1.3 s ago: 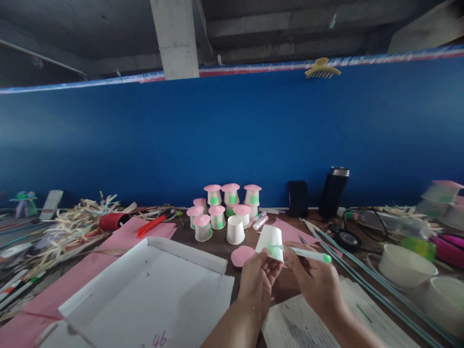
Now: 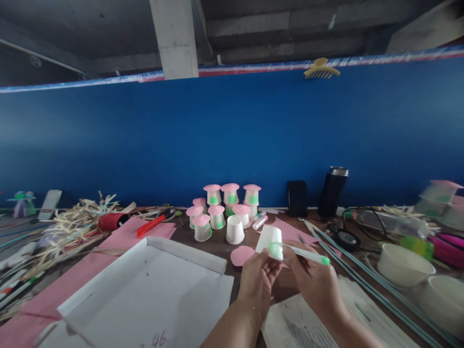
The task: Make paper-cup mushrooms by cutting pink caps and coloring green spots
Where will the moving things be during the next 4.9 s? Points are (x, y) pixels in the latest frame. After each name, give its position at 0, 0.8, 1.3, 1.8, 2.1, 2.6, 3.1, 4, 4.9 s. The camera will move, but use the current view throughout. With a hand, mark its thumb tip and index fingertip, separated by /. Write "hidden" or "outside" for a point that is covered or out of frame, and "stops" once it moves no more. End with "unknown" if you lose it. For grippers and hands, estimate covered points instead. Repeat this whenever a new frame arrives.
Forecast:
right hand: (286, 250)/(281, 241) (285, 252)/(279, 246) (285, 251)/(280, 249) (284, 253)/(278, 252) (286, 251)/(282, 252) (285, 251)/(286, 262) (286, 250)/(285, 261) (283, 252)/(279, 258) (282, 254)/(278, 256)

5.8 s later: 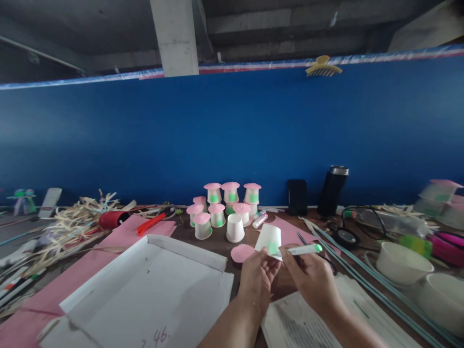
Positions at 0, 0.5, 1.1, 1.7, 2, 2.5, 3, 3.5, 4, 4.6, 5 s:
white marker with green end: (298, 250) (312, 255) (305, 256) (299, 255) (297, 254) (301, 254) (303, 252) stops
right hand: (283, 251)/(284, 263) (291, 252)/(286, 253) (286, 255)/(282, 251) (283, 255)/(277, 252) (282, 255)/(278, 255) (284, 253)/(278, 247) (285, 251)/(281, 246) (286, 249)/(282, 242) stops

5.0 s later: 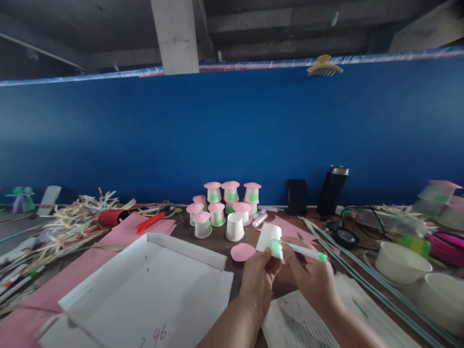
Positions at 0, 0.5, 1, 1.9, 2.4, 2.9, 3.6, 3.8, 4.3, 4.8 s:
right hand: (285, 247)/(280, 242) (286, 247)/(280, 243) (286, 247)/(281, 242) (291, 249)/(286, 244) (290, 248)/(285, 245) (286, 249)/(282, 246) (284, 250)/(279, 245) (283, 251)/(278, 247) (281, 253)/(278, 259) (283, 251)/(276, 248)

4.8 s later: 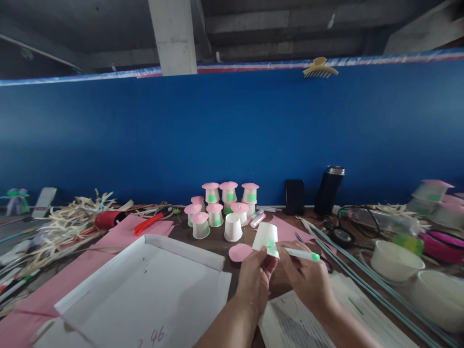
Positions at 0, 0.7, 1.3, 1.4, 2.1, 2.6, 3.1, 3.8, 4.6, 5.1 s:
white marker with green end: (297, 253) (301, 251) (299, 253) (299, 252) (297, 251) (299, 248) (298, 249) (301, 254) (303, 255) (306, 260)
right hand: (281, 251)/(275, 248) (283, 248)/(277, 245) (282, 249)/(275, 245) (281, 249)/(275, 244) (281, 250)/(279, 259) (281, 249)/(276, 247) (281, 248)/(278, 247) (280, 248)/(282, 253) (282, 248)/(281, 249) (281, 250)/(280, 249)

